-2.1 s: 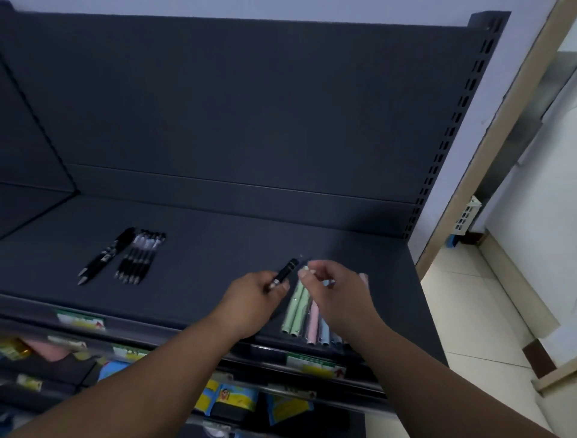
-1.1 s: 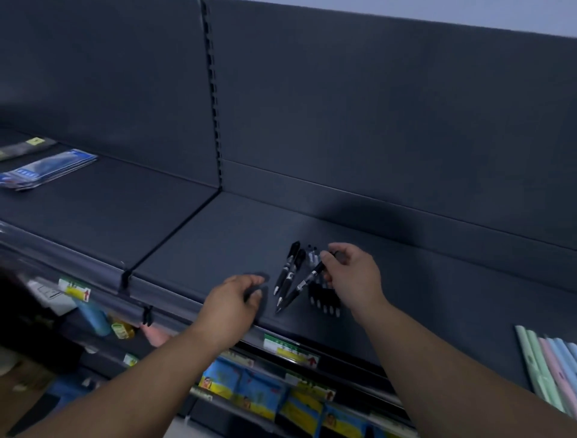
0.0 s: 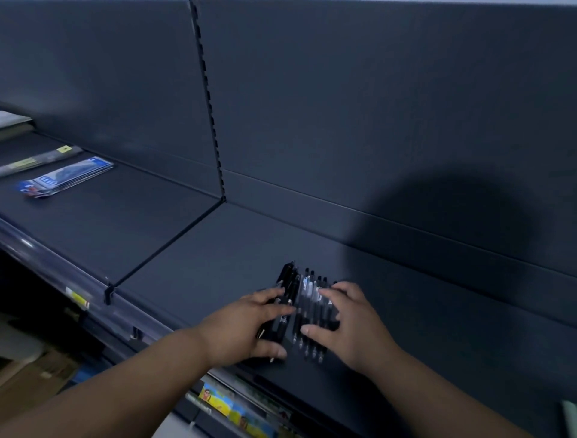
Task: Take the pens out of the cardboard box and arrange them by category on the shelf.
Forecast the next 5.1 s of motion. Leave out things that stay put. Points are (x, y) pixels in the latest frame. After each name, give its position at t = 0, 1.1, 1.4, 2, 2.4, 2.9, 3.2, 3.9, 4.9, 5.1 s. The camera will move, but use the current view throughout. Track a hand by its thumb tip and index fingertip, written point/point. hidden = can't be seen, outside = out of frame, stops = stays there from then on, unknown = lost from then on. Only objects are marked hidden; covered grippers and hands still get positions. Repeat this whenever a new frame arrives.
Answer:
left hand: (289, 358)/(301, 299) outside outside outside outside outside outside outside outside outside
right hand: (301, 325)/(318, 284) outside outside outside outside outside outside outside outside outside

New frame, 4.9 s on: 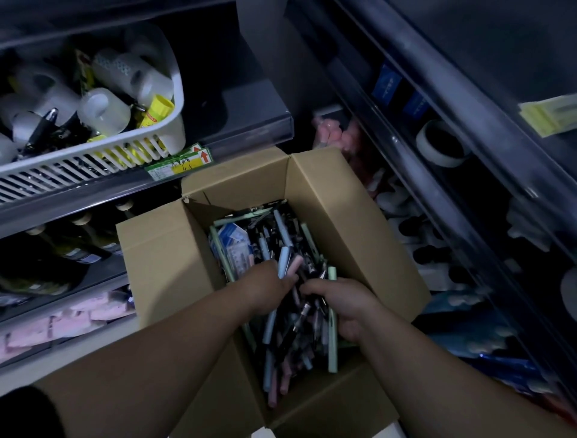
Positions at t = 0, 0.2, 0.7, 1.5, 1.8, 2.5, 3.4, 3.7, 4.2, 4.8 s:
pastel blue pen: (276, 294) (277, 293) (265, 271) outside hidden hidden hidden hidden hidden hidden
pastel pink pen: (291, 273) (297, 269) (282, 247) outside hidden hidden hidden hidden hidden hidden
left hand: (297, 270)/(283, 277) (304, 268)/(293, 278) (299, 246)/(290, 260) unknown
right hand: (300, 295)/(301, 292) (299, 290)/(298, 289) (296, 277)/(289, 273) unknown

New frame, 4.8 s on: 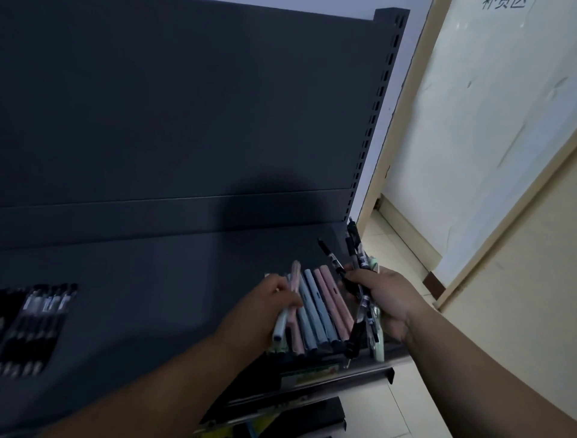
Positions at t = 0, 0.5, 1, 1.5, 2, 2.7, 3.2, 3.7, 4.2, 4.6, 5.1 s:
pastel blue pen: (284, 312) (290, 317) (284, 315) (280, 323) stops
pastel pink pen: (295, 305) (297, 304) (293, 308) (294, 306) (305, 309) (299, 306) (299, 320) stops
pastel green pen: (375, 310) (393, 312) (396, 312) (395, 318) (388, 311) (396, 321) (375, 317) (331, 308) (309, 268) (313, 264) (336, 242)
bunch of black pens: (361, 291) (360, 290) (363, 288) (365, 296) (360, 288) (366, 294) (329, 292) (283, 284) (277, 302) (279, 303) (258, 289)
left hand: (293, 313)/(293, 313) (266, 322)/(294, 302) (269, 300)/(289, 285) (302, 273)/(286, 283) (298, 313)/(312, 316) (334, 337)/(309, 309) (333, 255)/(335, 274) (264, 243)/(269, 254) (308, 269)/(307, 279) (314, 293)/(304, 290) (282, 271)/(275, 274)
right hand: (344, 275)/(341, 271) (346, 279)/(341, 275) (350, 279)/(346, 274) (349, 286)/(346, 280) (344, 275)/(340, 269) (351, 285)/(346, 281) (320, 295)/(317, 293) (293, 273)/(288, 282) (293, 243)/(282, 251) (298, 244)/(291, 249) (339, 218)/(331, 213)

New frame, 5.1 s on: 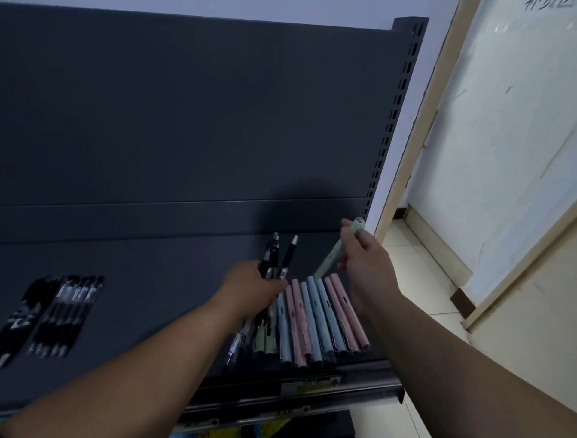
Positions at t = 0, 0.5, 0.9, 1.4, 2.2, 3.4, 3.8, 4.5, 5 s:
pastel green pen: (337, 251) (314, 307) (223, 301) stops
bunch of black pens: (263, 294) (273, 295) (241, 332) outside outside outside outside outside outside
black retractable pen: hidden hidden (263, 300) (102, 357) outside outside stops
clear pen with black grip: hidden hidden hidden hidden hidden outside (60, 243) (77, 290) (87, 318)
left hand: (288, 277)/(281, 279) (298, 267)/(295, 272) (272, 298)/(273, 303) (38, 382)/(26, 395) outside outside outside outside outside
right hand: (346, 227)/(340, 221) (303, 302)/(303, 286) (244, 272)/(247, 277) (80, 330)/(94, 305) outside outside (94, 225)/(84, 227) outside (12, 280)/(2, 288)

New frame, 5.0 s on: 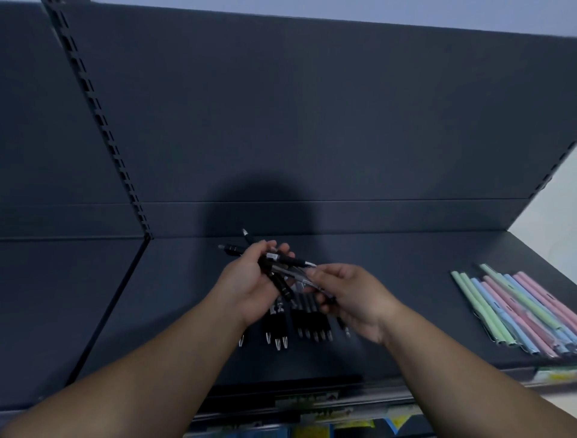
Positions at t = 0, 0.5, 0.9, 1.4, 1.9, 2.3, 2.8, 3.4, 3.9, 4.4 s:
bunch of black pens: (270, 264) (286, 262) (284, 256) (312, 275) (286, 301) (281, 302) (227, 251) (232, 313) (229, 310) (231, 294)
clear pen with black grip: (305, 280) (337, 251) (374, 260) (369, 246) (346, 292) (344, 299) (336, 298) stops
clear pen with black grip: hidden (325, 281) (316, 244) (353, 250) (341, 299) (333, 301) stops
black retractable pen: hidden hidden hidden hidden hidden hidden (285, 252) (255, 298) (257, 301) (258, 314)
left hand: (272, 241)/(280, 243) (305, 272)/(302, 273) (298, 262)/(296, 268) (332, 279)/(328, 295) (304, 283)/(308, 272) (292, 276)/(304, 275) (242, 250)/(248, 239) (223, 311)/(242, 309) (237, 316)/(238, 297) (225, 296)/(240, 268)
right hand: (305, 271)/(298, 278) (340, 261)/(340, 256) (373, 255)/(353, 245) (346, 246)/(342, 252) (333, 280)/(343, 284) (328, 270)/(333, 280) (297, 243)/(298, 240) (266, 323)/(253, 320) (252, 325)/(252, 321) (249, 287)/(237, 263)

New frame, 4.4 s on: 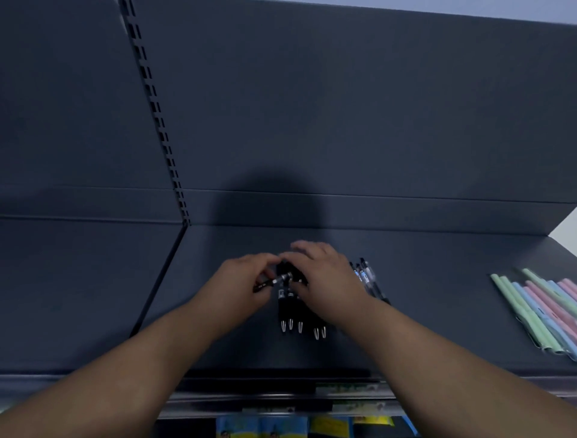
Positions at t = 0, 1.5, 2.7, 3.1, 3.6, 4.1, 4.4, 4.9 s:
left hand: (268, 283)/(282, 257) (213, 329)/(203, 309) unknown
right hand: (291, 276)/(278, 252) (286, 307)/(284, 283) outside outside outside outside outside outside

